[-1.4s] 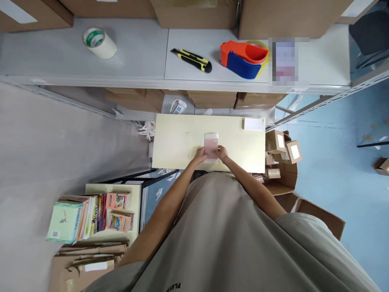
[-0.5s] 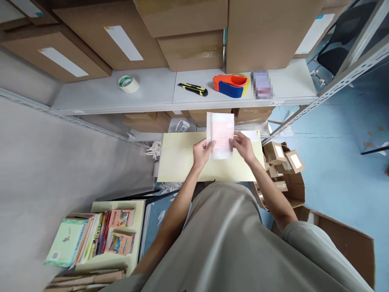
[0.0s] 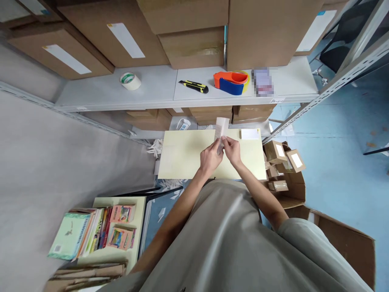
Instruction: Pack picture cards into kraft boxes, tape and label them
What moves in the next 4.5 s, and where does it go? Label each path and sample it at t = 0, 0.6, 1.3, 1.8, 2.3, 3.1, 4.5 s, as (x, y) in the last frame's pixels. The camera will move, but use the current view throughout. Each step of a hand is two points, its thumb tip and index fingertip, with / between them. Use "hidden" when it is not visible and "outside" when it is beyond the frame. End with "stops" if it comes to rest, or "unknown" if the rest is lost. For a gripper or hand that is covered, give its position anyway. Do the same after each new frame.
pink picture card pack in translucent sleeve: (221, 134) (216, 139) (199, 147) (175, 148) (171, 141) stops
left hand: (224, 150)/(222, 140) (206, 142)/(206, 146) (198, 150)/(198, 146) (170, 152)/(174, 149) (171, 148)/(170, 143) (132, 216)/(136, 209) outside
right hand: (220, 134)/(221, 146) (227, 134)/(220, 140) (199, 146)/(200, 145) (180, 150)/(185, 148) (173, 145)/(178, 145) (142, 197)/(150, 193) outside

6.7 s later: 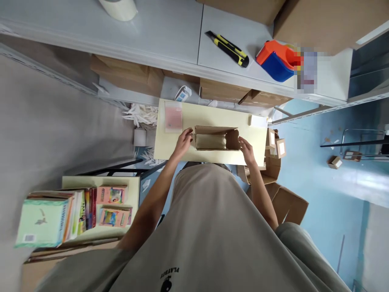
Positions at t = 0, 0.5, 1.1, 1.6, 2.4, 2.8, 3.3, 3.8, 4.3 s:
left hand: (192, 134)/(195, 130) (204, 135)/(200, 132) (210, 131)/(204, 129) (207, 149)/(208, 141) (207, 140)/(206, 127) (206, 139)/(206, 130) (206, 138)/(206, 131) (205, 138)/(205, 131) (231, 109)/(233, 95)
right hand: (239, 141)/(235, 138) (242, 134)/(236, 132) (238, 133)/(236, 133) (240, 141)/(236, 138) (239, 140)/(240, 130) (239, 139)/(237, 136) (239, 137)/(235, 136) (238, 137)/(235, 136) (265, 100)/(268, 87)

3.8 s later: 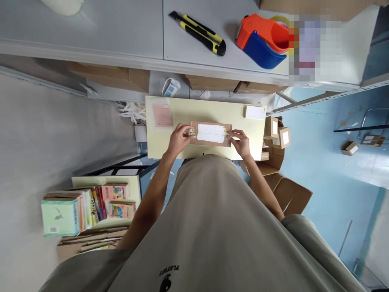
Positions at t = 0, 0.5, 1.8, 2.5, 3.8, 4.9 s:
orange and blue tape dispenser: (264, 41) (264, 41) (193, 129) (174, 150) (196, 137) (195, 146)
left hand: (194, 136)/(193, 130) (211, 108)/(211, 92) (190, 147)/(192, 145) (163, 140)/(171, 142) (195, 129)/(195, 132) (209, 145)/(201, 120)
right hand: (227, 135)/(226, 133) (249, 96)/(254, 79) (189, 140)/(197, 131) (176, 162)/(189, 146) (192, 140)/(215, 145) (192, 148)/(215, 150)

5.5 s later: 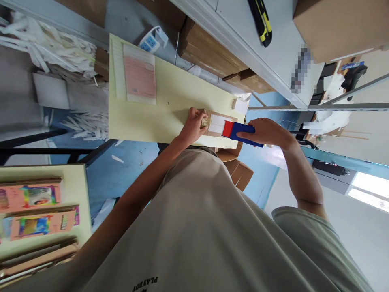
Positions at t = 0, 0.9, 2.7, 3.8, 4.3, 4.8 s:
kraft box with white labels: (217, 124) (213, 125) (204, 123) (244, 133) (223, 125) (224, 121)
orange and blue tape dispenser: (241, 133) (230, 130) hidden (282, 48) (285, 51) (285, 51)
left hand: (206, 127)/(207, 118) (200, 116)/(196, 119) (192, 116)/(190, 116) (273, 91)/(272, 73) (204, 122)/(196, 118) (202, 117)/(196, 124)
right hand: (233, 135)/(249, 139) (229, 131)/(229, 128) unknown

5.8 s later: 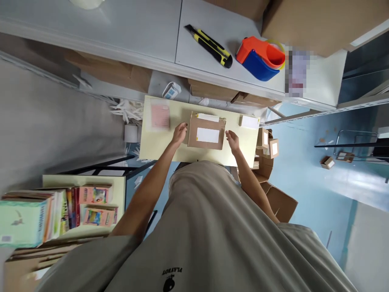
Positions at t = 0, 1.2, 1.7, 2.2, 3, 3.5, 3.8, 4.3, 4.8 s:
pink picture card pack in translucent sleeve: (160, 116) (160, 116) (162, 117) (161, 114) (216, 122) (213, 127) (208, 126) stops
left hand: (187, 128)/(188, 125) (158, 117)/(155, 120) unknown
right hand: (226, 132)/(227, 131) (172, 127)/(173, 125) (164, 120)/(167, 119) (167, 120)/(171, 119) (224, 128)/(225, 119) (225, 126)/(225, 121) (232, 124)/(231, 121) (218, 130)/(221, 122) (225, 129)/(222, 123)

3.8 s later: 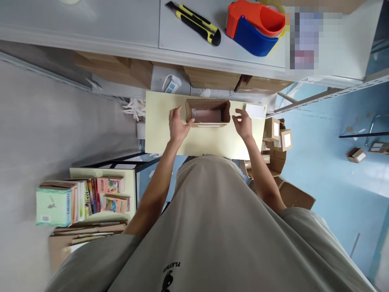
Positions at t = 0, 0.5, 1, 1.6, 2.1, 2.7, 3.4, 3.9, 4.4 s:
kraft box with white labels: (208, 113) (208, 116) (208, 117) (212, 127) (212, 123) (214, 130) stops
orange and blue tape dispenser: (256, 28) (256, 28) (256, 28) (256, 28) (256, 28) (256, 28) (244, 68) (216, 123) (201, 136)
left hand: (194, 119)/(187, 107) (200, 122)/(191, 107) (193, 120)/(191, 114) (197, 128)/(196, 124) (196, 123)/(196, 123) (204, 99)/(203, 94) (224, 104)/(223, 97) (208, 139)/(206, 138) (179, 123)/(192, 130)
right hand: (232, 113)/(232, 110) (218, 121)/(221, 112) (226, 119)/(223, 113) (230, 128)/(229, 128) (229, 126)/(229, 128) (243, 95)/(242, 90) (235, 82)/(244, 71) (206, 133)/(209, 125) (193, 148)/(206, 143)

